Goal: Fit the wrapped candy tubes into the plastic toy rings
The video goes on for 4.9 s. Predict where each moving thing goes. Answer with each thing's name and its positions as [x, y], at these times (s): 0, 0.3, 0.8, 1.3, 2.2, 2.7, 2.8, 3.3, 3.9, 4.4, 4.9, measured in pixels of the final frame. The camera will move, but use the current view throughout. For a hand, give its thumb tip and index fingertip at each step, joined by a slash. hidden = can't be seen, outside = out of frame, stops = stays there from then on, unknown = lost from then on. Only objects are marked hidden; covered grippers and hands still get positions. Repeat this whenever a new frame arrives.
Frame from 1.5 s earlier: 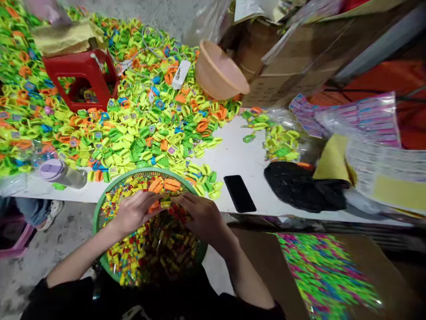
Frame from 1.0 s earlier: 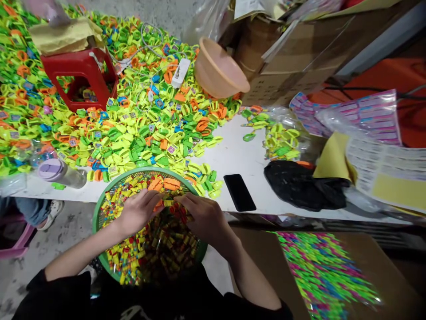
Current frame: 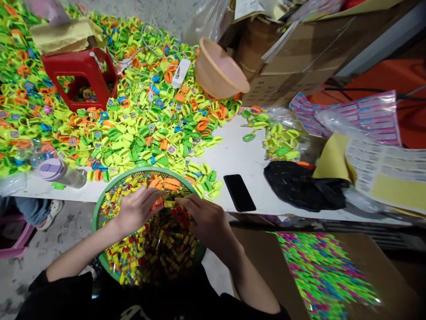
bunch of wrapped candy tubes: [180, 213] [178, 215] [179, 216] [178, 216] [309, 196] [189, 200] [181, 205] [181, 212] [182, 213] stops
orange plastic toy ring: [157, 204] [158, 203] [156, 202] [157, 204] [268, 155] [297, 160] stops
orange plastic toy ring: [156, 183] [156, 183] [156, 183] [156, 183] [156, 183] [155, 193] [157, 199] [154, 200] [157, 203] [157, 207] [161, 211]
left hand: [163, 205]/[164, 193] [162, 204]/[165, 191] [162, 204]/[164, 189] [162, 206]/[165, 192] [154, 193]/[150, 180] [158, 199]/[158, 196] [159, 203]/[158, 199] [160, 208]/[157, 193] [158, 210]/[162, 195] [158, 209]/[163, 198] [163, 210]/[166, 205]
right hand: [194, 214]/[175, 203] [189, 212]/[174, 202] [188, 210]/[174, 201] [185, 212]/[172, 202] [289, 187]/[296, 183] [178, 204]/[182, 196] [172, 207]/[172, 200] [178, 213]/[170, 203] [183, 213]/[170, 203] [181, 214]/[170, 207] [179, 213]/[173, 211]

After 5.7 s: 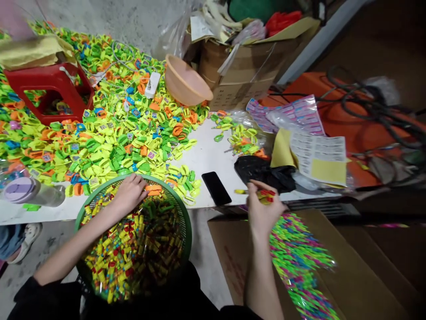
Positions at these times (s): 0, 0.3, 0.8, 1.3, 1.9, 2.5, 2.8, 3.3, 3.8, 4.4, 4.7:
bunch of wrapped candy tubes: [265, 196] [215, 194] [175, 218] [170, 218] [171, 214] [170, 216] [172, 218] [174, 217] [247, 194] [177, 208] [166, 215]
orange plastic toy ring: [154, 189] [145, 194] [140, 206] [141, 210] [142, 213] [142, 213] [142, 213] [144, 220] [203, 190] hidden hidden
green plastic toy ring: hidden hidden hidden hidden hidden hidden hidden hidden [149, 207] [148, 213] [146, 216]
left hand: [149, 191]/[146, 188] [152, 196]/[147, 198] [148, 212]/[145, 203] [148, 214]/[145, 204] [147, 214]/[147, 203] [147, 214]/[151, 204] [148, 215]/[150, 201] [151, 219]/[149, 213] [148, 213]/[150, 203] [152, 219]/[151, 206] [148, 221]/[151, 209]
right hand: [250, 182]/[249, 180] [198, 193]/[203, 195] [161, 217]/[157, 208] [162, 219]/[156, 210] [157, 213]/[155, 210] [154, 211]/[154, 210] [157, 212]/[156, 211] [158, 214]/[157, 213] [225, 188]/[221, 191] [169, 211]/[167, 203] [157, 220]/[155, 214]

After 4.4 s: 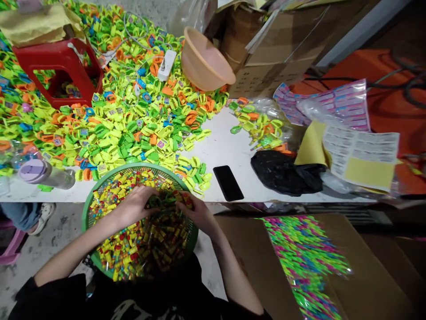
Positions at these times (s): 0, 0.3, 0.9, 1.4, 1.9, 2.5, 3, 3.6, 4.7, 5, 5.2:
black smartphone: [228, 182] [228, 182] [228, 182] [228, 182] [228, 182] [228, 182] [228, 182] [228, 182] [228, 182] [225, 174] [226, 177]
bunch of wrapped candy tubes: [184, 200] [172, 206] [180, 216] [176, 216] [172, 218] [186, 221] [190, 223] [186, 223] [255, 184] [227, 176] [230, 175]
green plastic toy ring: [154, 202] [152, 205] [154, 204] [152, 203] [151, 207] [165, 215] [161, 209] [160, 212] hidden hidden hidden
left hand: [158, 208]/[158, 196] [154, 210]/[158, 199] [160, 213]/[161, 195] [156, 211]/[154, 196] [155, 210]/[154, 203] [167, 218]/[166, 214] [167, 214]/[167, 201] [164, 213]/[165, 203] [130, 190]/[131, 177] stops
right hand: [176, 202]/[174, 194] [163, 210]/[162, 204] [179, 213]/[165, 202] [183, 214]/[164, 201] [177, 215]/[160, 205] [183, 219]/[172, 212] [190, 217]/[174, 206] [191, 218]/[170, 208] [252, 181]/[251, 177] [215, 179]/[232, 173] [218, 177]/[233, 176]

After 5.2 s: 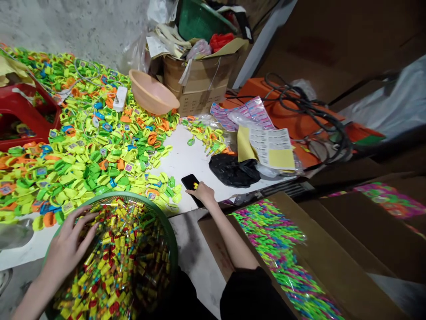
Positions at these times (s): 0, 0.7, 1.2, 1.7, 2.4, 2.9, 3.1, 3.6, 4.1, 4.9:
black smartphone: [194, 188] [132, 224] [104, 255] [105, 248] [109, 247] [129, 230] [142, 225] [200, 194] stops
bunch of wrapped candy tubes: [196, 186] [152, 228] [143, 239] [142, 269] [148, 243] [157, 240] [168, 233] [218, 204] [208, 209] [210, 207]
left hand: [94, 230]/[96, 216] [122, 262]/[130, 222] [88, 250]/[112, 236] [99, 267]/[108, 239] [98, 262]/[111, 237] [122, 252]/[127, 224] [121, 243]/[131, 216] [64, 248]/[76, 226] [51, 247]/[62, 232] [63, 246]/[63, 228]
right hand: [187, 190]/[199, 186] [133, 242]/[140, 210] [127, 242]/[125, 228] [125, 275]/[114, 266] [132, 238]/[128, 237] [148, 238]/[141, 237] [159, 230]/[153, 232] [210, 197]/[213, 205] [207, 209]/[203, 199] [209, 209]/[208, 197]

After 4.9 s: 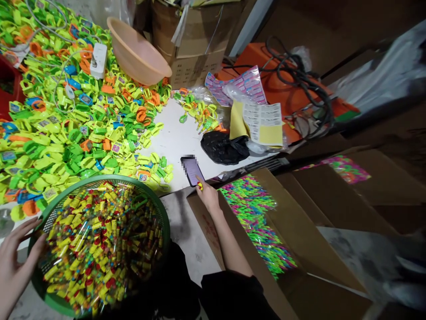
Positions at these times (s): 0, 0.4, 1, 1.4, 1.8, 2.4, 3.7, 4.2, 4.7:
bunch of wrapped candy tubes: [200, 185] [201, 188] [199, 184] [164, 214] [138, 233] [143, 227] [159, 232] [146, 232] [134, 232]
right hand: [198, 186]/[198, 175] [199, 188]/[197, 179] [198, 185]/[196, 177] [160, 208]/[150, 196] [135, 232]/[129, 217] [145, 229]/[137, 219] [148, 235]/[155, 236] unknown

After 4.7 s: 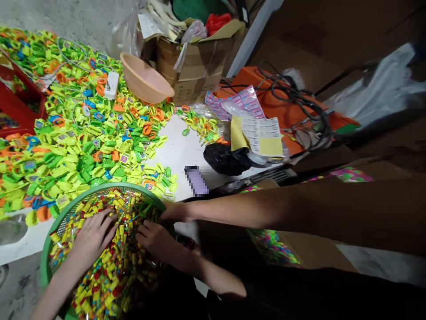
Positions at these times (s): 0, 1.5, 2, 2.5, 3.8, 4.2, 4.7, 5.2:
bunch of wrapped candy tubes: [141, 238] hidden [124, 270] [130, 226] [159, 193] [149, 190] [140, 202] [138, 221]
wrapped yellow candy tube: hidden hidden [113, 211] [118, 228] hidden hidden hidden hidden
yellow plastic toy ring: hidden hidden hidden hidden [146, 206] [124, 204] [125, 210] [112, 217]
left hand: [116, 228]/[117, 218] [115, 203]/[114, 199] [107, 208]/[109, 207] [121, 225]/[118, 225] [144, 205]/[144, 201] [125, 203]/[123, 204] [126, 214]/[127, 207] [117, 223]/[116, 209]

